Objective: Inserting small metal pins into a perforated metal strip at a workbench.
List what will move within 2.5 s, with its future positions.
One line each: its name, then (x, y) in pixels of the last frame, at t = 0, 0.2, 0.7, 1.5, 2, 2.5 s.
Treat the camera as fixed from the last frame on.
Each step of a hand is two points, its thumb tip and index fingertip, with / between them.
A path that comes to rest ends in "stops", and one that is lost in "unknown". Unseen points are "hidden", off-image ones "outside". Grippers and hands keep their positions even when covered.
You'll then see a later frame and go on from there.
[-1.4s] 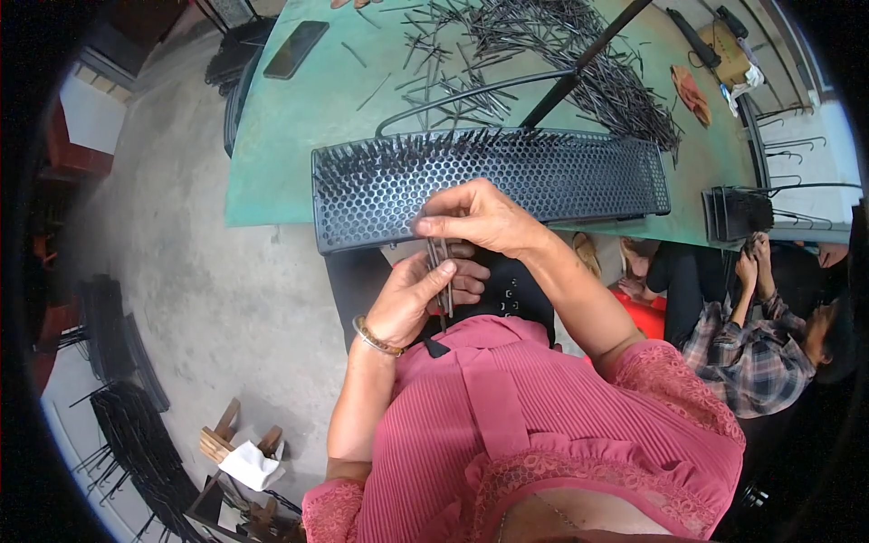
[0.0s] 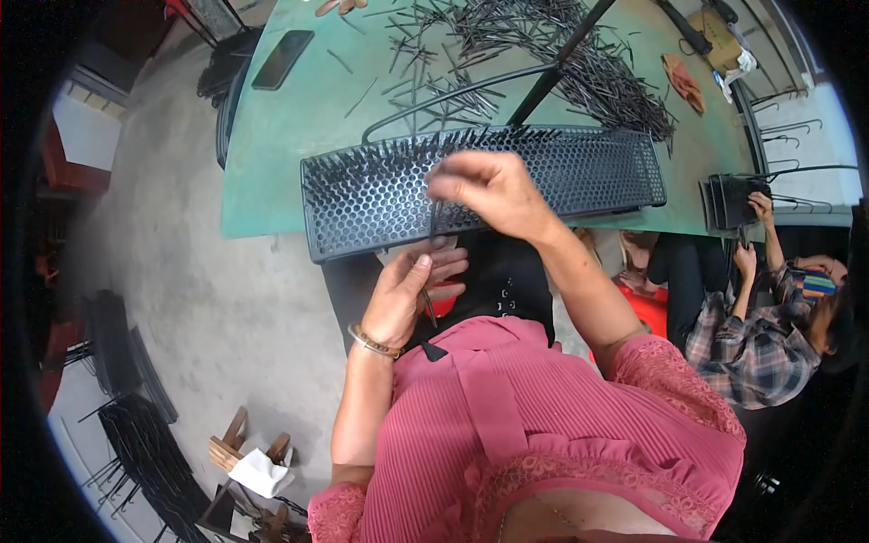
thin dark metal pin: (433, 217) (436, 144) (432, 142) hidden hidden hidden
thin dark metal pin: (429, 307) (435, 309) (434, 307) (426, 291) (399, 257) hidden
left hand: (426, 252)/(445, 243) (434, 261)/(447, 249) (429, 280)/(444, 248) (413, 259)/(423, 228) (370, 235)/(376, 206) (299, 238)/(291, 221)
right hand: (438, 185)/(431, 182) (447, 136)/(442, 126) (442, 131)/(442, 120) (440, 150)/(436, 135) (414, 268)/(406, 247) (475, 136)/(470, 115)

